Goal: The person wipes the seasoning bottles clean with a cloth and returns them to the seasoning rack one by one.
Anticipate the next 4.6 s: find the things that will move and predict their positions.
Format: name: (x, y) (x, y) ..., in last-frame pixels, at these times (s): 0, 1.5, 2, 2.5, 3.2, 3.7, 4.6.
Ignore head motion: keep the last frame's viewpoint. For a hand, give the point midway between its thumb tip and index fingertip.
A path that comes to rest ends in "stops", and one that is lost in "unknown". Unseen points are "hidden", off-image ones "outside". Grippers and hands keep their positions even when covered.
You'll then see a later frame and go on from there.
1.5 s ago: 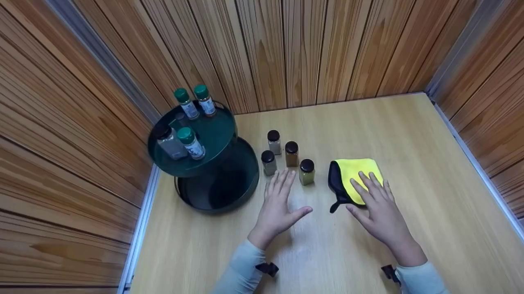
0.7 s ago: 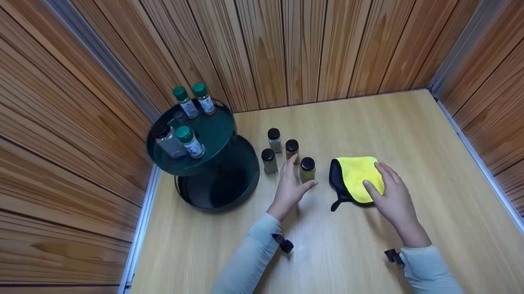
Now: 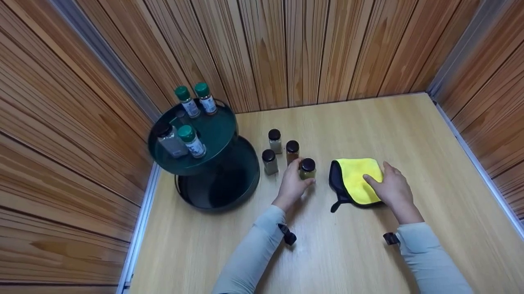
black-capped bottle of yellow-green seasoning: (307, 171) (305, 179) (305, 186) (306, 192) (306, 193) hidden hidden
yellow cloth with black trim: (356, 181) (364, 172) (357, 163) (341, 163) (323, 173) (306, 180) (302, 180)
left hand: (313, 169) (311, 182) (312, 189) (312, 195) (315, 196) (310, 191) (308, 187)
right hand: (379, 169) (371, 162) (367, 156) (350, 157) (328, 170) (306, 186) (303, 190)

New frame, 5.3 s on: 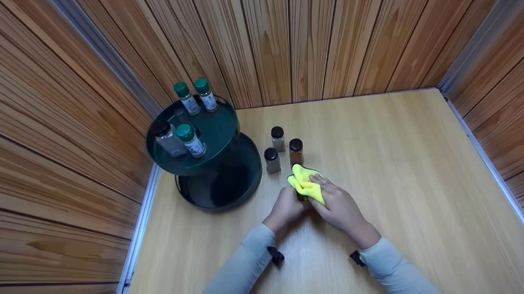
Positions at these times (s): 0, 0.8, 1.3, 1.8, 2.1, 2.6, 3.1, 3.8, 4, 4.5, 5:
yellow cloth with black trim: (306, 184) (320, 193) (323, 189) (324, 194) (328, 187) (325, 194) (326, 192) (328, 190) (324, 196) (329, 193) (336, 192)
right hand: (314, 191) (324, 197) (329, 186) (331, 187) (341, 179) (334, 188) (335, 189) (337, 186) (333, 190) (339, 188) (348, 184)

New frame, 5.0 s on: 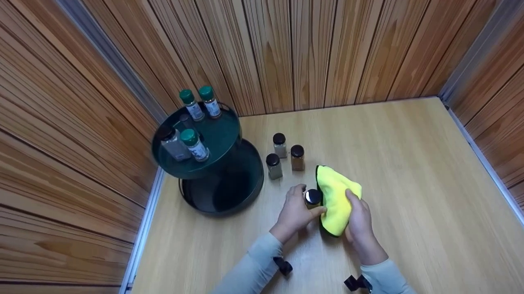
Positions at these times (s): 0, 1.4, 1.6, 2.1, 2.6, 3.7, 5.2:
yellow cloth with black trim: (336, 198) (330, 191) (323, 194) (327, 194) (326, 199) (327, 193) (334, 192)
right hand: (348, 190) (340, 186) (332, 192) (336, 187) (335, 193) (338, 188) (347, 186)

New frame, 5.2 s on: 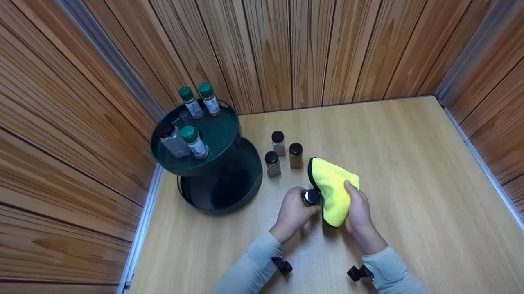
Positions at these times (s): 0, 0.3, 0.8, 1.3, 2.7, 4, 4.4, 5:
yellow cloth with black trim: (332, 189) (327, 190) (325, 197) (325, 199) (333, 188) (336, 185) (331, 185) (325, 192)
right hand: (345, 183) (337, 186) (332, 189) (333, 192) (345, 180) (348, 178) (342, 179) (331, 188)

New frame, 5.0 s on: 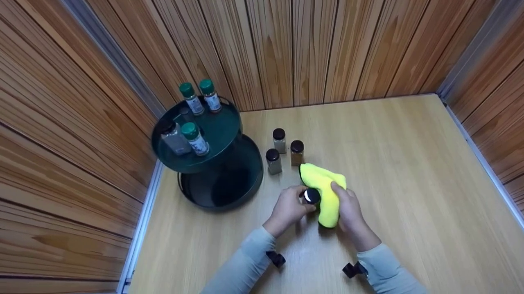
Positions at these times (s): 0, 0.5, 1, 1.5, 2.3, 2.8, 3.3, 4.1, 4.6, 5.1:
black-capped bottle of yellow-green seasoning: (310, 198) (310, 198) (310, 198) (311, 198) (308, 189) (315, 187) (314, 187) (312, 184) (316, 186) (307, 184)
yellow cloth with black trim: (326, 190) (324, 195) (324, 198) (330, 193) (333, 188) (331, 192) (338, 184) (337, 188) (330, 192) (337, 194)
left hand: (317, 200) (317, 200) (317, 200) (317, 203) (316, 190) (317, 184) (316, 185) (317, 186) (323, 186) (311, 185)
right hand: (332, 186) (331, 189) (330, 192) (339, 189) (340, 188) (342, 184) (352, 180) (354, 181) (343, 183) (355, 183)

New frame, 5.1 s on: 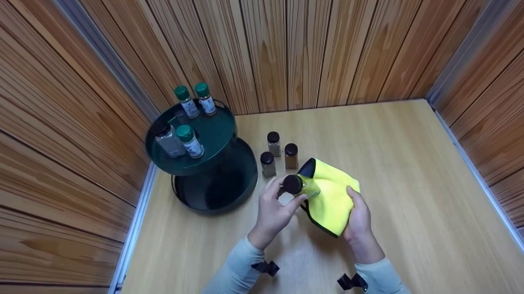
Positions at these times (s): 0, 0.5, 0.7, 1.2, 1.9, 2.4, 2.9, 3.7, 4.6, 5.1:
black-capped bottle of yellow-green seasoning: (301, 186) (273, 189) (262, 189) (247, 187) (225, 185) (203, 182) (194, 181) stops
yellow cloth with black trim: (330, 196) (334, 194) (334, 195) (337, 193) (341, 193) stops
left hand: (305, 187) (277, 189) (266, 188) (250, 185) (227, 182) (205, 179) (197, 178) (196, 174) (198, 172) (249, 160)
right hand: (348, 185) (350, 187) (351, 187) (352, 187) (355, 188) (359, 189) stops

